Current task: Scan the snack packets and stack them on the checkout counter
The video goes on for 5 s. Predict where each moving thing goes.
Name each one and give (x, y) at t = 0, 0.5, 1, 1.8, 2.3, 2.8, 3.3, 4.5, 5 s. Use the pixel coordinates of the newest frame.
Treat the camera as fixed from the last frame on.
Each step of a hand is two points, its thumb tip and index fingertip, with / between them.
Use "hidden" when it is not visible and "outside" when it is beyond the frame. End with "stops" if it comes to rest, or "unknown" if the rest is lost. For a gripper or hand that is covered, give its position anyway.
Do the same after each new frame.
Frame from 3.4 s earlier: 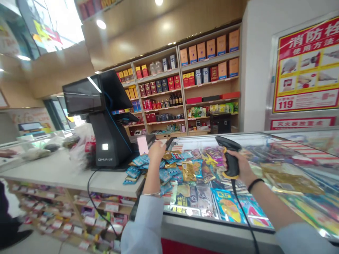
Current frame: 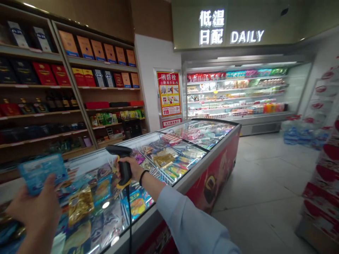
black and yellow barcode scanner: (123, 165) (163, 158) (190, 153) (188, 155) (188, 157) (134, 176) (73, 216) (73, 210) (75, 206)
blue snack packet: hidden (142, 154) (163, 162) (172, 171) stops

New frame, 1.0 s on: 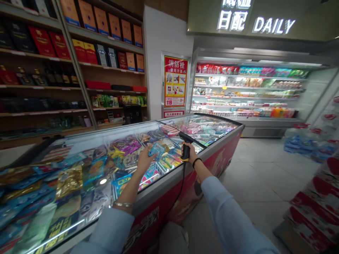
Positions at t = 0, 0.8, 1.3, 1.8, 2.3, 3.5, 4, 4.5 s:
black and yellow barcode scanner: (186, 146) (184, 148) (183, 150) (124, 162) (56, 192) (56, 186) (59, 182) (55, 184)
blue snack packet: (157, 151) (165, 161) stops
left hand: (161, 153)/(154, 145) (159, 151)/(159, 149) (137, 144)/(152, 147) outside/(44, 166) outside outside outside outside
right hand: (183, 142)/(182, 145) (180, 145)/(180, 147) (179, 148)/(180, 146) (119, 158)/(121, 163) (43, 186)/(50, 195) (46, 183)/(51, 187) (50, 179)/(55, 184) (45, 180)/(50, 184)

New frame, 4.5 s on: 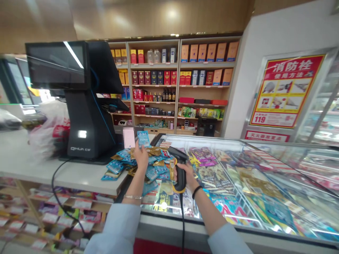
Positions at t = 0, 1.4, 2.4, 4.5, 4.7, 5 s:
blue snack packet: (143, 138) hidden (159, 145) (276, 197) (277, 200) (277, 200)

